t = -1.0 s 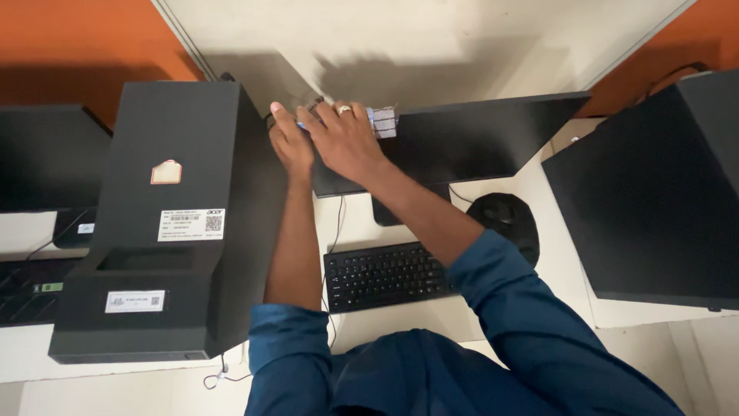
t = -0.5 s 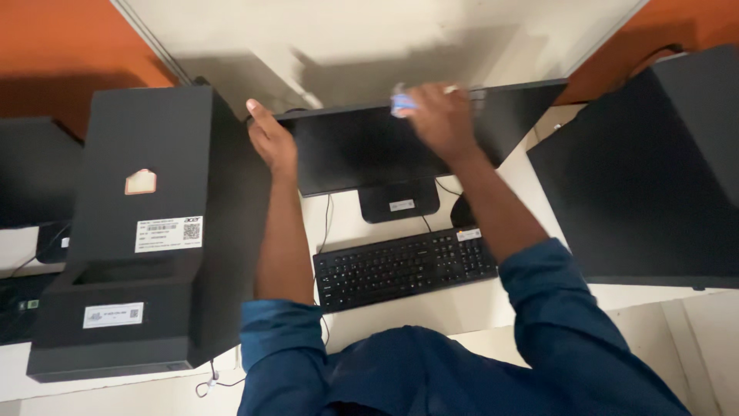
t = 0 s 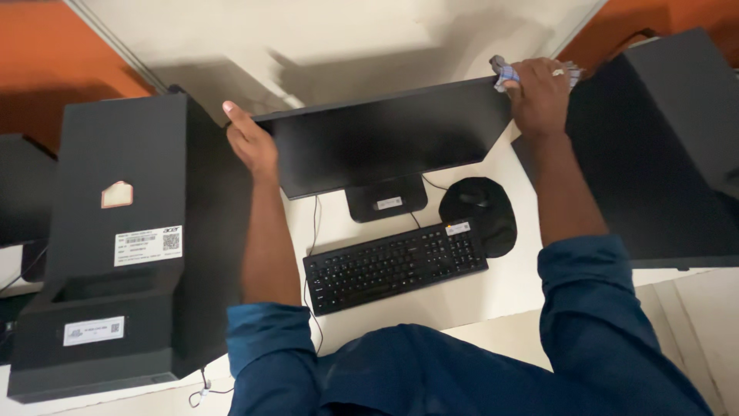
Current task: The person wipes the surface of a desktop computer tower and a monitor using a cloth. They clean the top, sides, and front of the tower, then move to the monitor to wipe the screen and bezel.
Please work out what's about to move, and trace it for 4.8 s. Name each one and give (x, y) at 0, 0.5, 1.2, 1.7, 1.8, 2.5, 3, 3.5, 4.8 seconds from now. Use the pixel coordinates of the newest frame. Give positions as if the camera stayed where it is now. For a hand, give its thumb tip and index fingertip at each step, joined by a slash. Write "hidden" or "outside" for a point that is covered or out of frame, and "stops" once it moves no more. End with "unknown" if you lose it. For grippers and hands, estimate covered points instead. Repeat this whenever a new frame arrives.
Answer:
blue and white checked cloth: (525, 73) (526, 90) (424, 105) (312, 191) (340, 191) (480, 160) (364, 209) hidden (386, 214)
left hand: (229, 106)/(254, 121) (230, 105)/(255, 120) (226, 111)/(254, 126) (224, 114)/(257, 130) (223, 116)/(256, 132) (221, 117)/(255, 132) (221, 124)/(250, 135) (221, 126)/(250, 139) (332, 266)/(287, 249)
right hand: (504, 78)/(511, 71) (482, 125)/(502, 103) (412, 112)/(430, 105) (325, 198)/(302, 193) (350, 199)/(336, 189) (465, 154)/(493, 147) (362, 239)/(358, 225) (408, 204)/(405, 194) (376, 234)/(371, 217)

